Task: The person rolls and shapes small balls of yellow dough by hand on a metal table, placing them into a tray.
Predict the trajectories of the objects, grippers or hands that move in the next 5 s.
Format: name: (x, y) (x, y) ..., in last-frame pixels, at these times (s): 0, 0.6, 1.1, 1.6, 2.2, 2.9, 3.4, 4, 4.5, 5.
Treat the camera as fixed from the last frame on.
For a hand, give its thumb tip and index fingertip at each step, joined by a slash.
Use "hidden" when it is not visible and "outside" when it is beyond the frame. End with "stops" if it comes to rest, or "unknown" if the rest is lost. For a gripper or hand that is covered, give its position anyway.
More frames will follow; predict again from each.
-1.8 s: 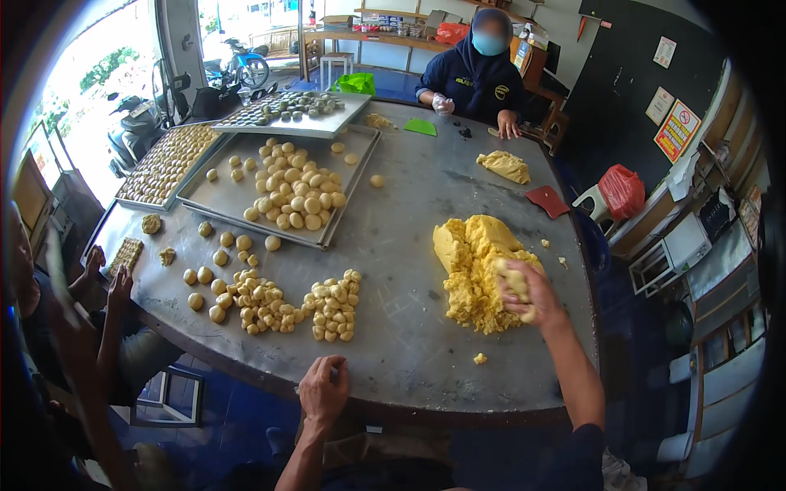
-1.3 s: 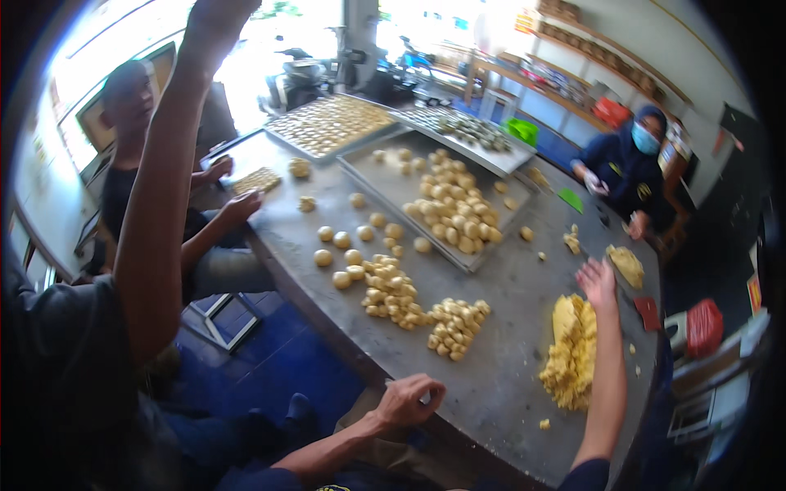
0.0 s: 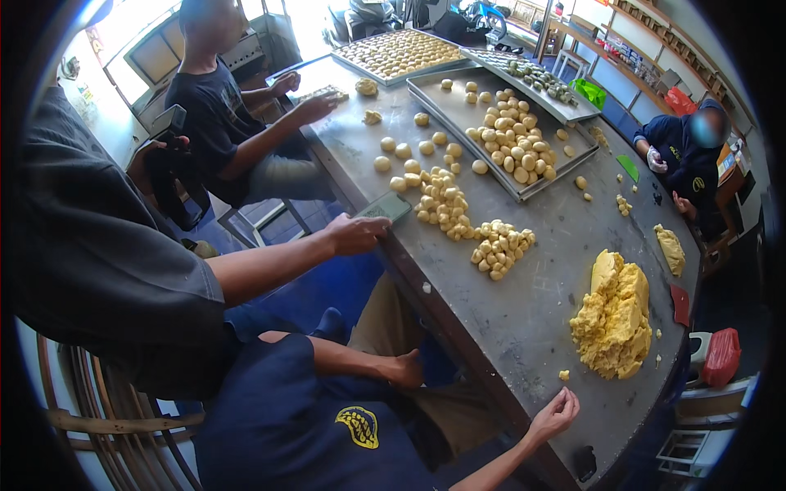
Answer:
small pale dough ball: hidden hidden hidden hidden hidden hidden (470, 248) (491, 292) (505, 324) (509, 323)
small lump of yellow filling: (564, 374) (564, 374) (564, 374) (572, 360) hidden hidden hidden (579, 365) stops
left hand: (404, 387)/(405, 382) (405, 386)/(410, 382) (413, 383)/(414, 381) (417, 386)/(422, 383) (420, 376)/(420, 371) (413, 374)/(421, 370) (477, 263)/(477, 247) (508, 333)/(504, 315) (540, 320)/(545, 299) (541, 309)/(539, 296)
right hand: (565, 392)/(567, 389) (566, 393)/(568, 389) (563, 389)/(580, 381) (569, 367)/(574, 356) (605, 354)/(616, 345) (609, 349)/(630, 337) (586, 355)/(600, 348) (577, 368)/(597, 364) (570, 371)/(587, 361) (576, 379)/(589, 365)

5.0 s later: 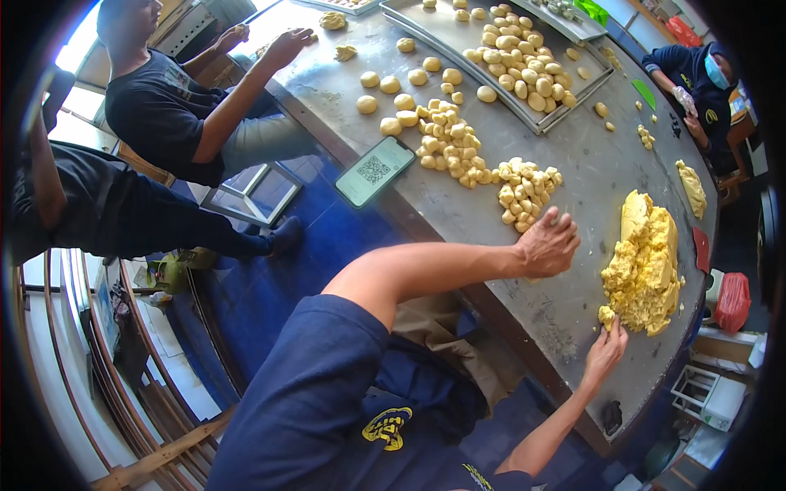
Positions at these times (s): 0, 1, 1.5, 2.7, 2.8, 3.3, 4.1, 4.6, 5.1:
small pale dough ball: (536, 275) (534, 260) (535, 264) (531, 262) (534, 263) (549, 284) (542, 295) (547, 294) (549, 301)
left hand: (570, 259)/(567, 243) (537, 263)/(538, 255) (540, 268)/(539, 263) (538, 275)/(537, 269) (538, 273)/(537, 267) (555, 293)/(555, 279) (535, 300)/(537, 285) (538, 307)/(543, 291) (548, 313)/(544, 304)
right hand: (604, 331)/(617, 316) (596, 350)/(608, 333) (600, 354)/(614, 338) (591, 358)/(602, 345) (595, 361)/(605, 346) (585, 345)/(599, 328) (541, 307)/(552, 291) (548, 306)/(552, 292) (558, 301)/(574, 285)

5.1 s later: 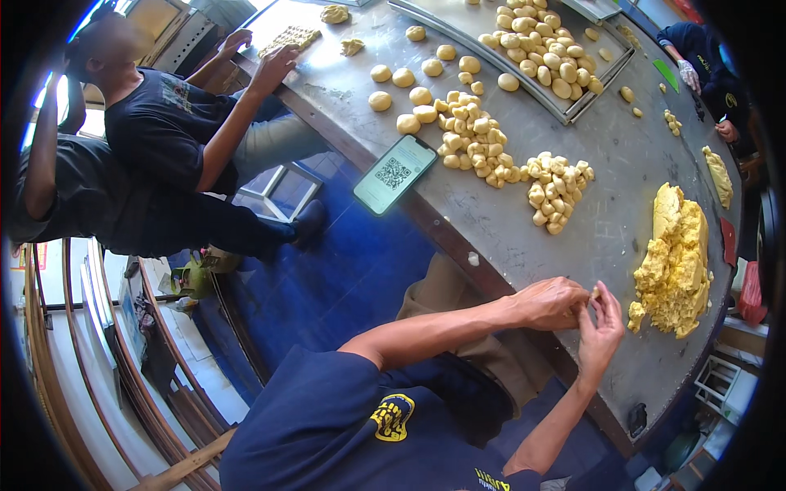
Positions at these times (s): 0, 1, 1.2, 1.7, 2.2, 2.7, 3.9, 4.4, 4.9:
small pale dough ball: (582, 307) hidden hidden (556, 271) (544, 283) hidden hidden hidden hidden
small pale dough ball: hidden hidden hidden hidden hidden (540, 188) (544, 279) (553, 277) (589, 301)
left hand: (580, 318)/(577, 308) (589, 290)/(587, 288) (576, 291)/(576, 285) (580, 235)/(573, 234) (544, 270)/(551, 261) (552, 190)/(553, 173) (583, 254)/(587, 240) (549, 273)/(554, 260) (584, 288)/(586, 280)
right hand: (590, 304)/(606, 286) (621, 328)/(632, 318) (620, 328)/(631, 320) (615, 326)/(626, 318) (612, 326)/(630, 313) (618, 328)/(631, 315) (625, 340)/(640, 323) (631, 350)/(645, 334) (591, 325)/(612, 309)

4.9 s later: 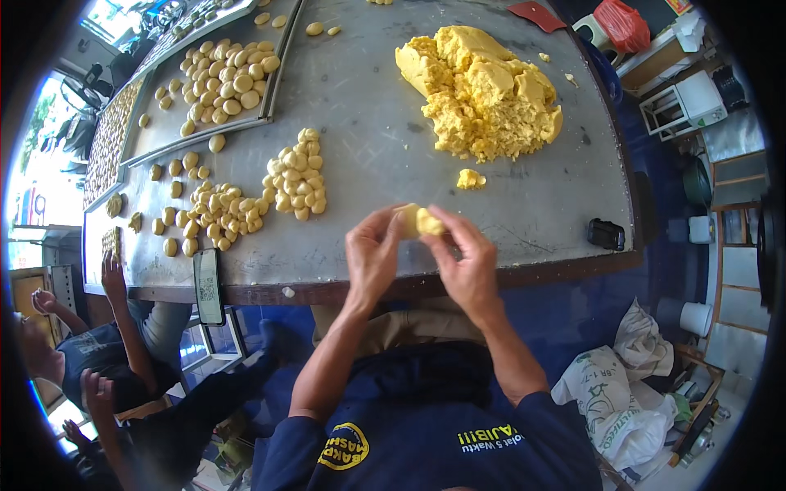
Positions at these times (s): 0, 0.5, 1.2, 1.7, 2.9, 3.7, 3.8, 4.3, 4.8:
small pale dough ball: (409, 221) (396, 228) (410, 242) (405, 243) (396, 215) (381, 221) (381, 221) (262, 116) hidden
left hand: (400, 214)/(401, 203) (406, 227)/(400, 219) (422, 243)/(421, 225) (431, 245)/(419, 233) (400, 210)/(406, 213) (366, 167)/(368, 178) (381, 159)/(376, 166) (290, 178)/(283, 145) (257, 173)/(254, 168)
right hand: (435, 235)/(437, 203) (407, 242)/(402, 220) (407, 237)/(412, 201) (410, 237)/(413, 199) (465, 157)/(470, 148) (473, 202)/(477, 185) (473, 201)/(476, 185) (480, 203)/(485, 168) (482, 207)/(482, 172)

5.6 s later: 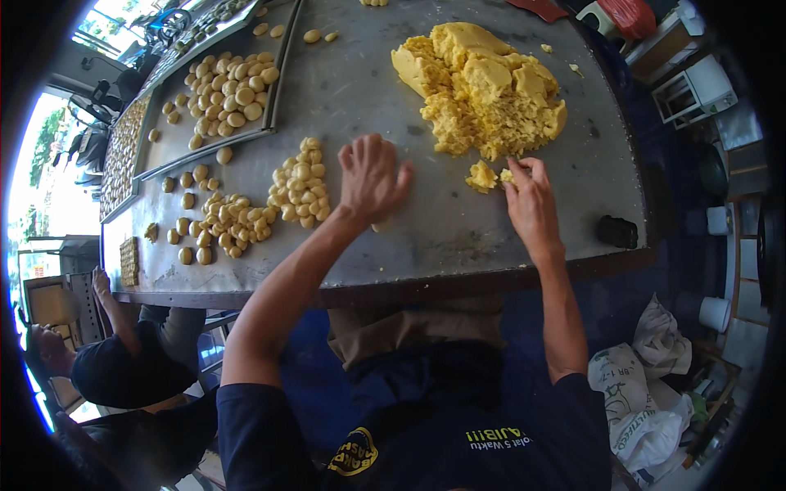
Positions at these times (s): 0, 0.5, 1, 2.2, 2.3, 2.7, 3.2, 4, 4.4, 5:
small pale dough ball: (378, 225) (385, 221) (393, 217) (427, 245) (424, 242) (380, 212) (381, 216) (372, 236) hidden hidden
small lump of yellow filling: (483, 177) (478, 176) (482, 175) (482, 175) (482, 175) (485, 205) (496, 182) (512, 183) (495, 185) (499, 181)
left hand: (404, 169)/(392, 156) (403, 178)/(394, 164) (386, 210)/(381, 202) (438, 243)/(436, 231) (435, 233)/(431, 227) (382, 211)/(396, 213) (375, 211)/(372, 207) (358, 226)/(358, 203) (306, 150)/(302, 139) (340, 207)/(338, 192)
right hand: (510, 186)/(514, 156) (496, 187)/(493, 168) (510, 226)/(499, 193) (429, 238)/(428, 196) (447, 212)/(441, 175) (490, 216)/(481, 198) (501, 203)/(491, 177) (512, 199)/(504, 168) (505, 203)/(502, 173) (508, 191)/(500, 166)

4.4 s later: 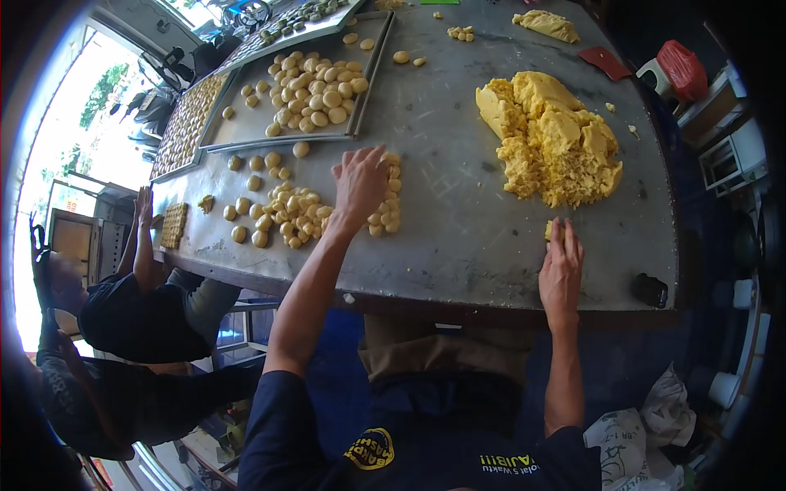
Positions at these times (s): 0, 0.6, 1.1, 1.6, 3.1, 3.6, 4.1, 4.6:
small pale dough ball: hidden (409, 222) (426, 233) (441, 244) (471, 261) (481, 278) (460, 233) hidden
left hand: (384, 164)/(381, 154) (409, 224)/(409, 210) (470, 201)/(460, 179) (457, 204)/(451, 189) (479, 265)/(474, 256) (493, 278)/(492, 266) (469, 234)/(474, 241) (458, 245)/(450, 238)
right hand: (556, 250)/(558, 221) (560, 239)/(557, 214) (550, 241)/(546, 219) (529, 250)/(520, 227) (480, 277)/(478, 259) (484, 268)/(488, 233) (561, 241)/(558, 225) (554, 248)/(551, 230)

